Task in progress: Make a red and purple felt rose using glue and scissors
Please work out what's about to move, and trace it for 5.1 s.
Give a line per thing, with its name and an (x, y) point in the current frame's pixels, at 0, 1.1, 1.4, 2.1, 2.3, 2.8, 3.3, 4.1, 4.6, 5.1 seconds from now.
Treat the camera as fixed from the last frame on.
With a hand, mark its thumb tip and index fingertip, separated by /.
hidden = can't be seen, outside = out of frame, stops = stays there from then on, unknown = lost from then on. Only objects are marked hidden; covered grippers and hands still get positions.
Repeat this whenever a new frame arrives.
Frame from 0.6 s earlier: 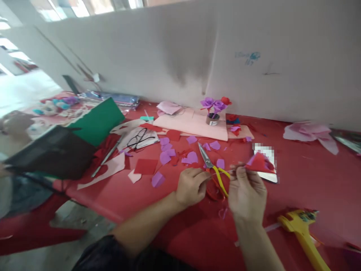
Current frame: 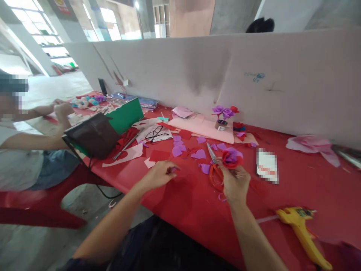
red and purple felt rose: (232, 158) (218, 153) (215, 157) (212, 161) (211, 161) (212, 159) (209, 157) (191, 134) (203, 149) (203, 155)
left hand: (174, 173)/(179, 169) (209, 163)/(214, 162) (215, 164)/(215, 162) (202, 161)/(207, 162) (202, 161)/(207, 162) (203, 162)/(208, 161) (201, 159)/(205, 158) (192, 143)/(191, 143) (202, 153)/(200, 154) (203, 157)/(201, 156)
right hand: (219, 162)/(220, 160) (214, 161)/(211, 163) (213, 163)/(212, 156) (221, 159)/(220, 157) (219, 159)/(218, 158) (220, 159)/(221, 159) (228, 159)/(228, 159) (196, 179)/(195, 178) (208, 164)/(212, 160) (208, 163)/(208, 161)

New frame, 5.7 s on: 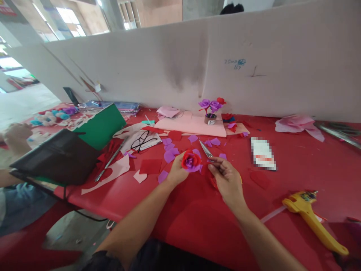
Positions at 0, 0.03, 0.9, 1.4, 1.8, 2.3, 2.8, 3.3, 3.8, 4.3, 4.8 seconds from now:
red and purple felt rose: (191, 160) (190, 162) (184, 159) (185, 158) (176, 153) (184, 160) (181, 153) (172, 147) (181, 153) (184, 154) (186, 156)
red felt petal: (212, 168) (212, 168) (207, 172) (214, 164) (197, 161) (202, 163) (260, 169) hidden hidden hidden hidden
left hand: (200, 163)/(199, 161) (201, 164)/(199, 162) (202, 170)/(202, 164) (201, 170)/(200, 162) (194, 160)/(193, 153) (202, 169)/(202, 159) (195, 165)/(193, 157) (192, 154)/(191, 152) (198, 159)/(194, 158) (198, 161)/(196, 160) (200, 162)/(198, 161)
right hand: (209, 164)/(209, 159) (209, 164)/(209, 160) (211, 161)/(210, 164) (216, 159)/(215, 159) (202, 172)/(200, 175) (204, 167)/(203, 168) (258, 167)/(251, 165) (267, 171)/(261, 172) (267, 171)/(261, 172) (268, 167)/(260, 168) (270, 170)/(261, 169)

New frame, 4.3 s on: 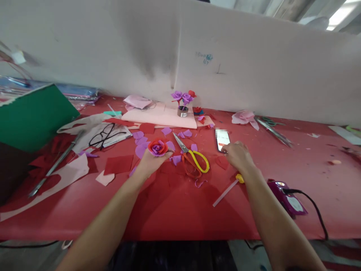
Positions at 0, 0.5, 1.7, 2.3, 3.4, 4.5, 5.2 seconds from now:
red and purple felt rose: (158, 148) (160, 149) (168, 150) (170, 147) (175, 152) (178, 155) (177, 155)
left hand: (173, 153)/(170, 152) (174, 154)/(172, 153) (170, 152)/(172, 154) (166, 151)/(171, 150) (174, 155)/(180, 158) (177, 160)/(184, 160) (174, 160)/(179, 163)
right hand: (228, 153)/(222, 154) (229, 155)/(223, 154) (190, 149)/(194, 143) (186, 152)/(188, 150) (188, 149)/(191, 146) stops

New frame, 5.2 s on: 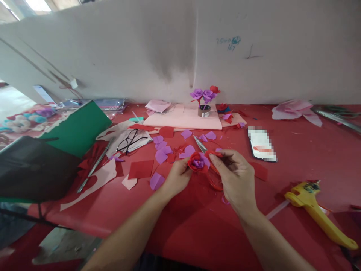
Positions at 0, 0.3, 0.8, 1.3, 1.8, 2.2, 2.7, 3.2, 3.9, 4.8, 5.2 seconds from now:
red and purple felt rose: (198, 163) (198, 162) (198, 162) (198, 162) (195, 159) (194, 157) (195, 156) (194, 155) (196, 156) (193, 156) (191, 153)
red felt petal: (214, 154) (213, 154) (213, 153) (213, 153) (214, 153) (221, 152) (211, 157) (209, 160) (207, 163) (202, 167) (207, 165)
left hand: (194, 168)/(200, 173) (194, 168)/(202, 170) (195, 168)/(200, 173) (197, 168)/(205, 170) (201, 165)/(202, 172) (203, 165)/(203, 167) (197, 159)/(203, 174) (196, 157)/(201, 173) (200, 164)/(201, 169) (194, 159)/(194, 163) (193, 159)/(192, 161)
right hand: (211, 156)/(215, 153) (210, 156)/(214, 153) (210, 157)/(213, 152) (210, 156)/(213, 153) (210, 157)/(213, 152) (216, 153)/(217, 149) (207, 159)/(205, 153) (208, 160)/(206, 159) (208, 164)/(204, 163) (209, 171)/(197, 173) (212, 164)/(205, 163)

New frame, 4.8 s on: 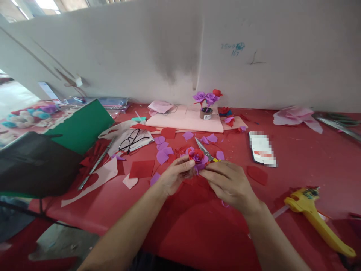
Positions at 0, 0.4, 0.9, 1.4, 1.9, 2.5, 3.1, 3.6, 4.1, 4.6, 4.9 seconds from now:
red and purple felt rose: (195, 157) (193, 155) (197, 158) (197, 160) (198, 160) (198, 160) (194, 156) (200, 163) stops
red felt petal: (203, 169) (208, 167) (204, 164) (202, 167) (203, 166) (203, 169) (206, 156) (211, 159) stops
left hand: (195, 161)/(196, 165) (195, 161)/(194, 162) (201, 166)/(199, 167) (203, 170)/(204, 162) (201, 172)/(203, 162) (197, 166)/(203, 157) (194, 162)/(197, 160) (202, 167)/(204, 164) (202, 167)/(204, 166) stops
right hand: (210, 173)/(198, 175) (214, 167)/(206, 165) (210, 164)/(203, 163) (208, 166)/(201, 166) (208, 165)/(204, 164) (210, 167)/(205, 170) (213, 160)/(213, 158) (213, 159)/(213, 158) (218, 157)/(215, 162) (215, 159)/(214, 162) (215, 160)/(214, 162)

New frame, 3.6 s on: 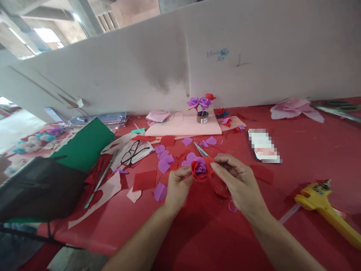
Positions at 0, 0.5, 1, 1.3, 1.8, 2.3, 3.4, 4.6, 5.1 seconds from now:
red and purple felt rose: (200, 169) (200, 168) (199, 168) (200, 169) (198, 173) (188, 166) (201, 175) (189, 162) (174, 166)
red felt petal: (209, 163) (211, 164) (208, 164) (209, 164) (209, 170) (215, 169) (208, 175) (210, 160) (201, 165)
left hand: (203, 173)/(204, 169) (203, 173)/(204, 171) (203, 173)/(204, 171) (203, 174)/(205, 172) (202, 175)/(202, 176) (201, 174)/(196, 167) (199, 173)/(202, 169) (197, 168)/(195, 167) (199, 170)/(197, 167)
right hand: (212, 164)/(211, 162) (216, 162)/(214, 167) (214, 164)/(213, 166) (214, 164)/(213, 166) (214, 171)/(211, 170) (217, 162)/(208, 164) (208, 177)/(203, 170) (213, 162)/(215, 160) (202, 167)/(208, 166)

